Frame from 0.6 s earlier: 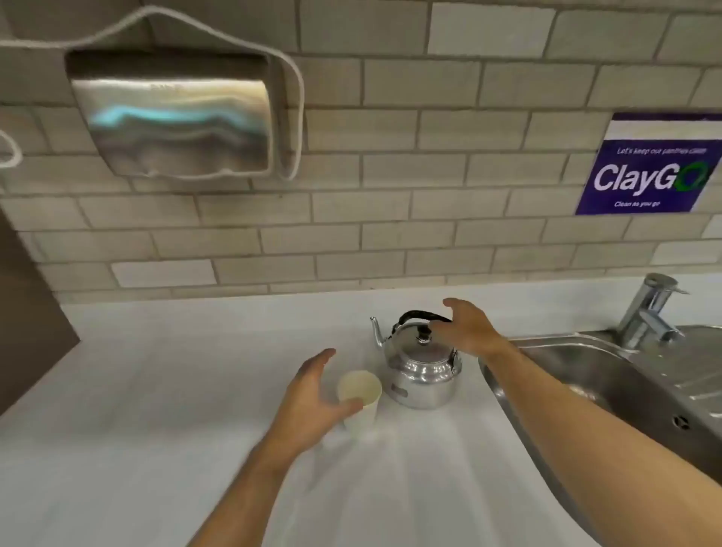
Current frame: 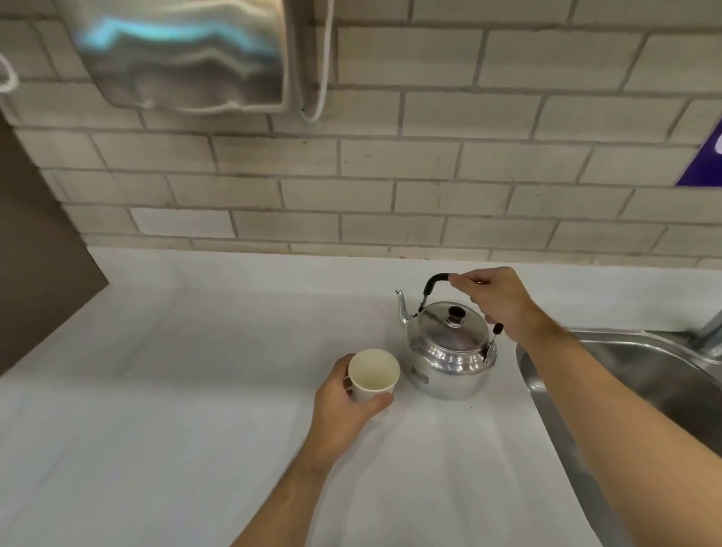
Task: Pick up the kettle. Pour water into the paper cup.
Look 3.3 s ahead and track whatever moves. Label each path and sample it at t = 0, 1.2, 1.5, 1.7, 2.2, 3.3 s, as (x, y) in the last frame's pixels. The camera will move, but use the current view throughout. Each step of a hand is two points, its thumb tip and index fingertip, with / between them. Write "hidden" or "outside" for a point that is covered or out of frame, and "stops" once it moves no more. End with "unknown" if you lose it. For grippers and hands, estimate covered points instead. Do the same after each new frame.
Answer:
silver metal kettle with black handle: (450, 351) (483, 369) (488, 368) (492, 368) (498, 366) (482, 383)
right hand: (450, 277)/(451, 287) (424, 308)/(429, 306) (427, 308)/(433, 305) (429, 306)/(435, 304) (430, 306)/(437, 305) (440, 310)/(448, 312)

